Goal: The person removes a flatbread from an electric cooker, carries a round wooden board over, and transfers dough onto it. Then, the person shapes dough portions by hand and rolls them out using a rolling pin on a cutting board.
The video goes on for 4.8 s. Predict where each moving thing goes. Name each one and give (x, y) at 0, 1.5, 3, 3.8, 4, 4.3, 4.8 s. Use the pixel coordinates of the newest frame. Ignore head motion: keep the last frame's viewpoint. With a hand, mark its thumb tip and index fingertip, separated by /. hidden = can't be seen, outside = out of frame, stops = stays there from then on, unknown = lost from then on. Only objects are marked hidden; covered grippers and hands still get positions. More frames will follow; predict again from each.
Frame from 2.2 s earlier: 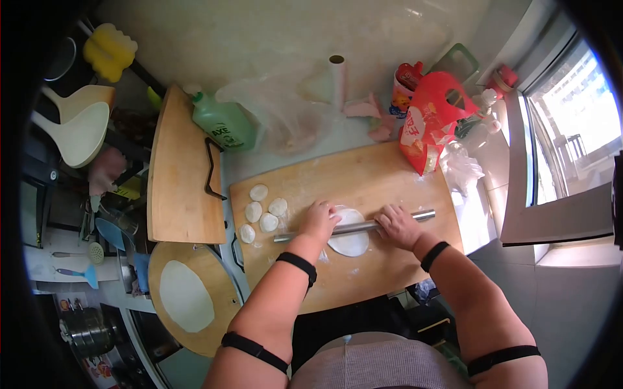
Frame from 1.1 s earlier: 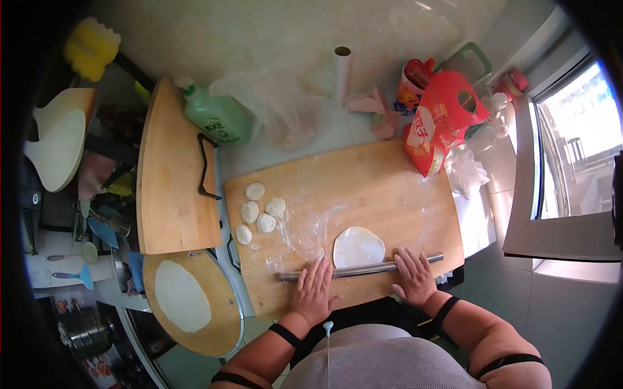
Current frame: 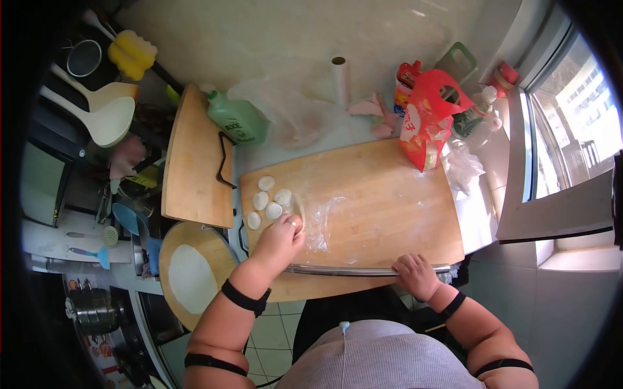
steel rolling pin: (366, 271) (361, 231) (376, 216) (367, 238) (366, 227) (369, 263) (370, 248)
flattened dough sheet: (297, 218) (360, 235) (365, 227) (359, 240) (359, 238) (361, 245) (360, 237)
right hand: (397, 277)/(396, 267) (376, 212)/(386, 188) (398, 226)/(399, 205) (384, 227)/(390, 207) (385, 211)/(395, 187) (396, 282)/(400, 252) (396, 261)/(403, 232)

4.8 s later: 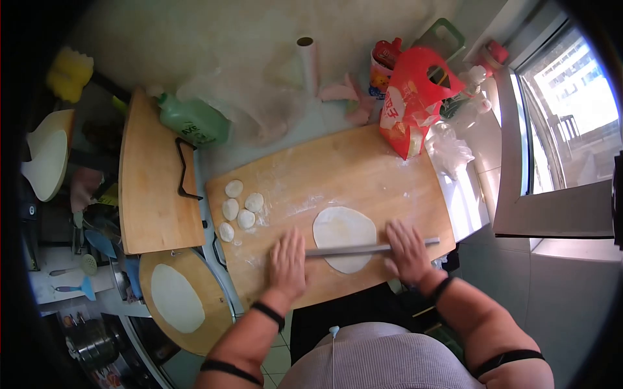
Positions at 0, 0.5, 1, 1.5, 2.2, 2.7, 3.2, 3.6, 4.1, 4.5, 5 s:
steel rolling pin: (356, 250) (353, 214) (353, 271) (348, 234) (351, 233) (346, 205) (354, 232) (354, 227) (356, 242) (354, 239) (347, 206)
flattened dough sheet: (345, 239) (344, 231) (344, 249) (343, 240) (343, 237) (341, 233) (341, 229) (344, 219) (340, 226) (338, 220) (336, 207)
left hand: (317, 266)/(300, 235) (312, 193)/(307, 181) (303, 272)/(299, 261) (304, 224)/(285, 201) (308, 238)/(292, 210) (302, 187)/(289, 169) (351, 265)/(347, 263) (336, 226)/(331, 218) (358, 270)/(353, 243) (356, 252)/(348, 229) (331, 222)/(324, 198)
right hand: (386, 261)/(391, 229) (381, 213)/(381, 195) (379, 277)/(377, 265) (370, 219)/(378, 189) (379, 229)/(383, 198) (371, 183)/(372, 161) (385, 232)/(376, 222) (388, 221)/(383, 203) (354, 272)/(350, 238) (351, 259)/(349, 222) (350, 218)/(338, 201)

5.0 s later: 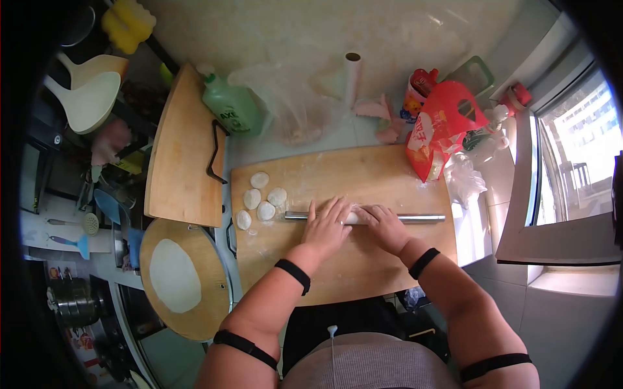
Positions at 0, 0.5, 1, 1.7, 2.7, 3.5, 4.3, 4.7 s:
steel rolling pin: (364, 217) (388, 223) (388, 223) (388, 223) (390, 228) (388, 226) (340, 240) (337, 242)
flattened dough sheet: (354, 215) (382, 214) (382, 214) (382, 214) (381, 210) (383, 214) (353, 228) (351, 224)
left hand: (348, 227)/(346, 204) (318, 254)/(308, 231) (305, 260)/(296, 236) (303, 259)/(297, 235) (314, 260)/(305, 237) (359, 259)/(362, 228) (329, 237)/(340, 239) (321, 233)/(335, 237)
right hand: (367, 227)/(359, 209) (432, 194)/(439, 181) (443, 147)/(442, 148) (427, 142)/(427, 138) (380, 230)/(380, 221) (401, 258)/(405, 246) (359, 287)/(355, 267) (347, 291)/(353, 266)

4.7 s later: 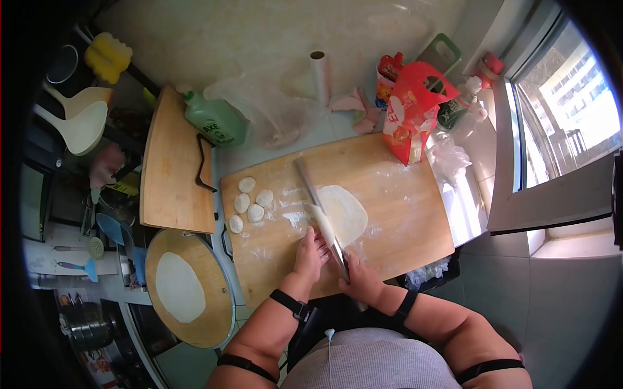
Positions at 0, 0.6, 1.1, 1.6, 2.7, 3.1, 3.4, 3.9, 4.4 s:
steel rolling pin: (329, 235) (316, 224) (377, 196) (380, 202) (358, 228) (358, 229) (358, 240) (356, 225) (356, 225)
flattened dough sheet: (339, 216) (318, 221) (268, 228) (343, 227) (345, 228) (341, 222) (342, 227) stops
left hand: (308, 227)/(324, 230) (304, 231)/(310, 230) (281, 217)/(271, 215) (372, 228)/(366, 220) (338, 252)/(336, 249) (345, 241)/(345, 222) (342, 252)/(347, 235) (338, 221)/(333, 198) (336, 220)/(327, 196)
right hand: (340, 281)/(344, 256) (367, 272)/(356, 247) (411, 258)/(412, 231) (413, 261)/(414, 234) (402, 220)/(392, 204) (353, 235)/(346, 218) (359, 245)/(354, 234) (338, 224)/(339, 195) (337, 223)/(338, 195)

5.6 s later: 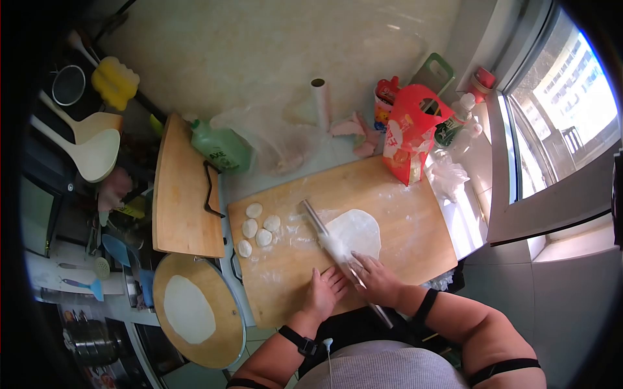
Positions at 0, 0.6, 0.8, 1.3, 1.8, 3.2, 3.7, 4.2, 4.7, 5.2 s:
steel rolling pin: (348, 265) (359, 249) (359, 249) (355, 236) (355, 237) (382, 233) (329, 261) (358, 238) (362, 243) (361, 246)
flattened dough sheet: (351, 238) (345, 244) (346, 243) (346, 227) (346, 235) (371, 219) (347, 237) (348, 235) (348, 230) (348, 227)
left hand: (313, 266)/(339, 267) (340, 271)/(339, 272) (346, 269)/(349, 271) (351, 250)/(343, 226) (350, 236)/(342, 212) (329, 249)/(328, 239) (312, 265)/(338, 266) (341, 260)/(345, 264) (357, 264)/(354, 240) (359, 260)/(348, 236)
right hand: (358, 286)/(349, 262) (400, 260)/(384, 248) (397, 240)/(380, 235) (346, 251)/(343, 223) (346, 243)/(346, 212) (380, 248)/(375, 230) (343, 297)/(338, 273) (401, 230)/(384, 222) (360, 266)/(357, 235) (357, 265)/(355, 233)

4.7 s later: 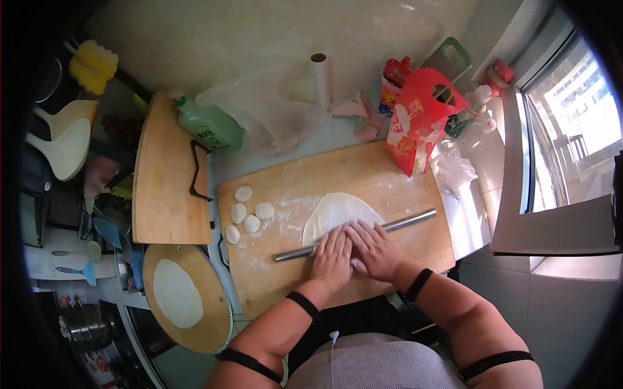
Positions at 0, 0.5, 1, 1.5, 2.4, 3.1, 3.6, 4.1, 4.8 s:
steel rolling pin: (356, 236) (355, 239) (347, 210) (393, 223) (370, 221) (376, 222) (367, 256) (360, 233) (359, 268)
flattened dough sheet: (343, 222) (342, 218) (329, 204) (386, 203) (367, 221) (370, 202) (360, 227) (357, 227) (355, 231)
left hand: (350, 258)/(348, 232) (352, 254)/(342, 227) (340, 235)/(331, 205) (321, 222)/(305, 196) (364, 265)/(362, 263) (372, 217)/(376, 201) (362, 267)/(366, 255) (361, 224)/(359, 199) (364, 291)/(363, 263)
right hand: (353, 261)/(352, 228) (350, 260)/(350, 226) (350, 219)/(345, 193) (393, 236)/(397, 218) (411, 233)/(397, 220) (384, 223)/(381, 202) (371, 264)/(369, 244) (358, 219)/(367, 191) (359, 294)/(363, 259)

